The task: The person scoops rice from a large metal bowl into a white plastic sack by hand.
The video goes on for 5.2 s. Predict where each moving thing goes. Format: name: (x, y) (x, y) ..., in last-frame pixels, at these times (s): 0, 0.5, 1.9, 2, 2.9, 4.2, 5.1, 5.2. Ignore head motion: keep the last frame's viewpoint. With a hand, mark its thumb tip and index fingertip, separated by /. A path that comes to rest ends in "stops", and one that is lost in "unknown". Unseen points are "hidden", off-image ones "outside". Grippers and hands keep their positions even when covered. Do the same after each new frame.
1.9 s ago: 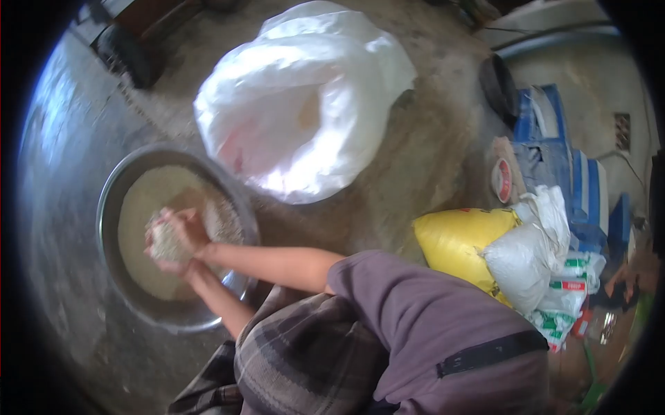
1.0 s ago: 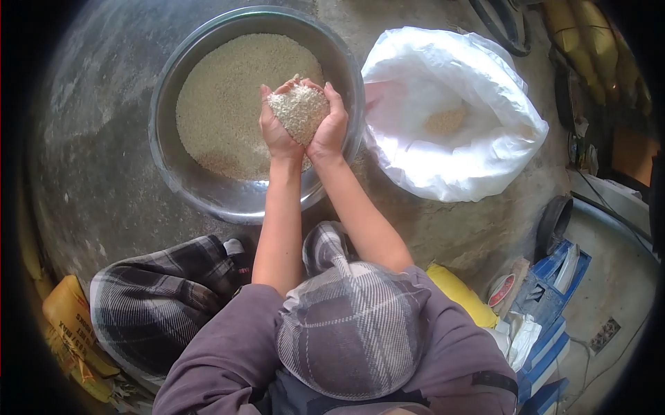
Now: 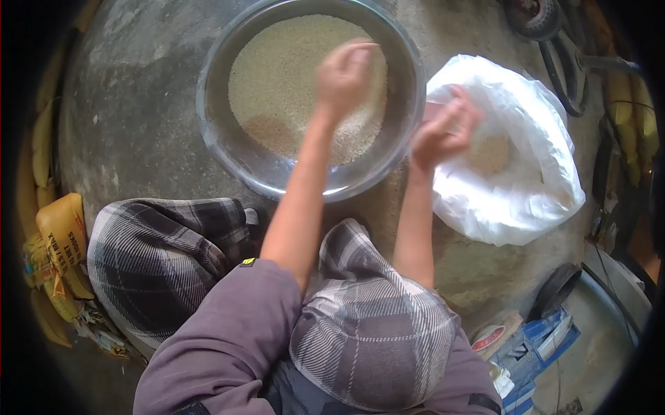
white rice: (296, 88) (296, 88) (365, 100) (365, 102) (501, 152) (346, 89) (342, 95) (339, 101)
left hand: (369, 55)/(374, 49) (301, 36)/(303, 26) (332, 72)/(353, 65) (332, 73)/(354, 66) (487, 117)/(490, 129) (315, 69)/(337, 61) (313, 70)/(342, 62) (314, 76)/(340, 68)
right hand: (457, 100)/(456, 90) (340, 28)/(338, 27) (400, 78)/(374, 70) (401, 79)/(375, 71) (514, 150)/(504, 128) (366, 76)/(353, 79) (375, 84)/(358, 69) (372, 88)/(356, 74)

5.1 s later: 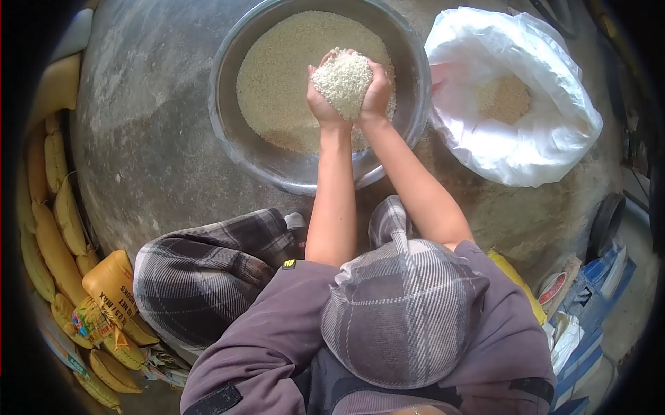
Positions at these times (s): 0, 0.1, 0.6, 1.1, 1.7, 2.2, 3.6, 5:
white rice: (343, 81) (343, 87) (349, 86) (353, 94) (353, 97) (394, 86) (342, 87) (354, 96)
left hand: (310, 68)/(333, 52) (312, 73)/(333, 58) (318, 72)/(339, 58) (322, 79)/(344, 65) (322, 82)/(342, 68) (359, 61)/(391, 49) (317, 79)/(335, 71) (323, 78)/(348, 69)
right hand: (370, 62)/(350, 54) (370, 68)/(351, 59) (377, 68)/(359, 59) (383, 76)/(366, 67) (382, 77)/(364, 68) (428, 71)/(407, 56) (359, 71)/(350, 79) (383, 78)/(365, 71)

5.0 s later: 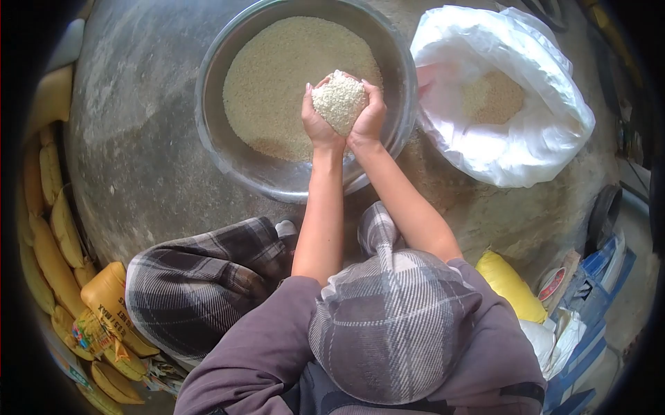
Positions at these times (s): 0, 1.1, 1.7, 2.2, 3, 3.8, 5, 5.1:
white rice: (340, 102) (322, 90) (330, 82) (342, 92) (350, 89) (462, 80) (305, 59) (306, 61)
left hand: (308, 85)/(332, 75) (300, 66)/(283, 52) (303, 78)/(324, 62) (312, 82)/(334, 67) (321, 74)/(345, 61) (445, 61)/(460, 66) (280, 24)/(290, 22) (278, 30)/(291, 29)
right hand: (368, 82)/(350, 76) (333, 45)/(338, 29) (352, 63)/(340, 65) (365, 73)/(349, 66) (381, 68)/(361, 60) (487, 80)/(469, 64) (311, 19)/(304, 19) (315, 21)/(305, 22)

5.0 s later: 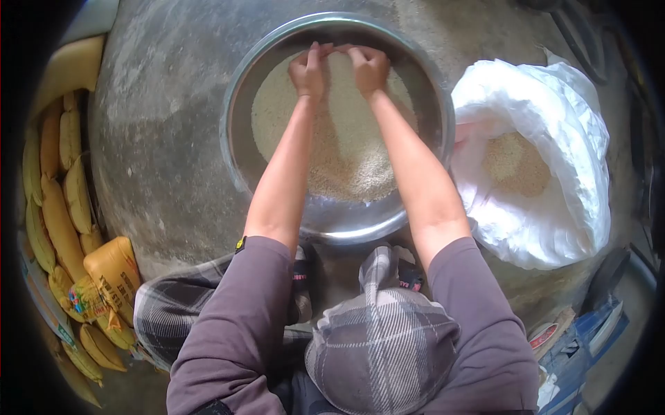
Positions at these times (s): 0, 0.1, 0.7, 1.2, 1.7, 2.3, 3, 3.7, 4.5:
white rice: (340, 88) (341, 90) (354, 128) (378, 143) (519, 160) (335, 131) (353, 136) (392, 156) (323, 139)
left hand: (318, 48)/(329, 46) (315, 54)/(330, 53) (318, 117)/(339, 106) (345, 127)/(369, 121) (512, 132)/(513, 138) (287, 128)/(284, 118) (325, 125)/(346, 110) (361, 128)/(390, 121) (377, 97)/(380, 89)
right hand: (351, 49)/(344, 47) (356, 53)/(344, 51) (380, 109)/(360, 100) (414, 129)/(391, 118) (533, 162)/(522, 143) (390, 93)/(384, 89) (371, 118)/(359, 114) (423, 140)/(404, 126) (486, 144)/(486, 129)

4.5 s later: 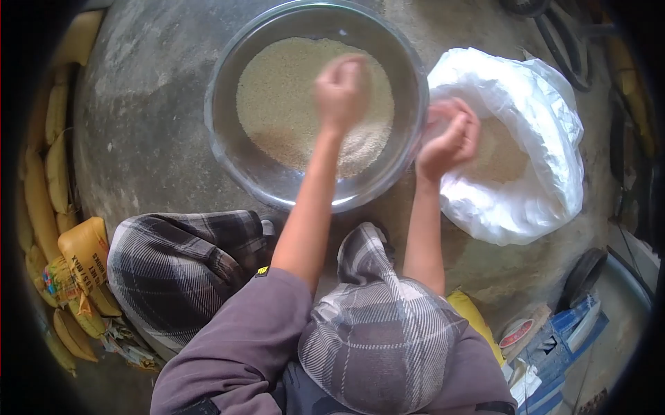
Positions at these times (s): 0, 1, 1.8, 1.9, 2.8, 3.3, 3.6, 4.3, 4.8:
white rice: (303, 104) (334, 95) (351, 117) (352, 118) (358, 127) (363, 127) (363, 133) (491, 162) (332, 116)
left hand: (356, 69)/(360, 64) (307, 72)/(319, 67) (323, 102)/(344, 87) (325, 103)/(345, 88) (333, 108)/(354, 96) (334, 107)/(357, 95) (335, 111)/(357, 100) (511, 130)/(509, 129) (290, 74)/(290, 65)
right hand: (455, 113)/(457, 103) (363, 67)/(355, 64) (385, 104)/(367, 91) (387, 105)/(368, 92) (393, 114)/(374, 100) (400, 116)/(381, 102) (398, 120)/(380, 106) (520, 158)/(515, 146) (371, 58)/(364, 53)

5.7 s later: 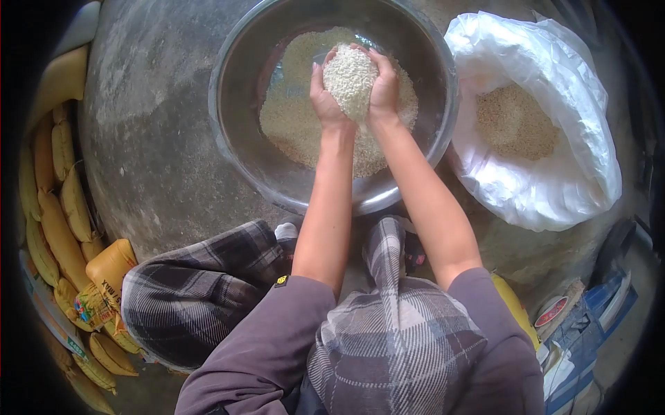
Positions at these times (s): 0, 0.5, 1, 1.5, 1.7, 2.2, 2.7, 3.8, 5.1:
white rice: (350, 79) (364, 107) (392, 107) (338, 106) (338, 106) (348, 102) (352, 122) (362, 106) (357, 130)
left hand: (316, 66)/(336, 50) (329, 87)/(355, 74) (363, 83)/(390, 72) (510, 86)/(512, 89) (358, 29)/(371, 26) (332, 50)/(335, 49) (314, 38)/(321, 33) (320, 89)/(347, 78) (400, 47)/(411, 45)
right hand: (375, 53)/(355, 48) (398, 84)/(375, 74) (437, 88)/(415, 76) (540, 109)/(549, 108) (492, 96)/(511, 88) (339, 44)/(335, 39) (342, 34)/(342, 33) (390, 82)/(369, 75) (518, 101)/(531, 98)

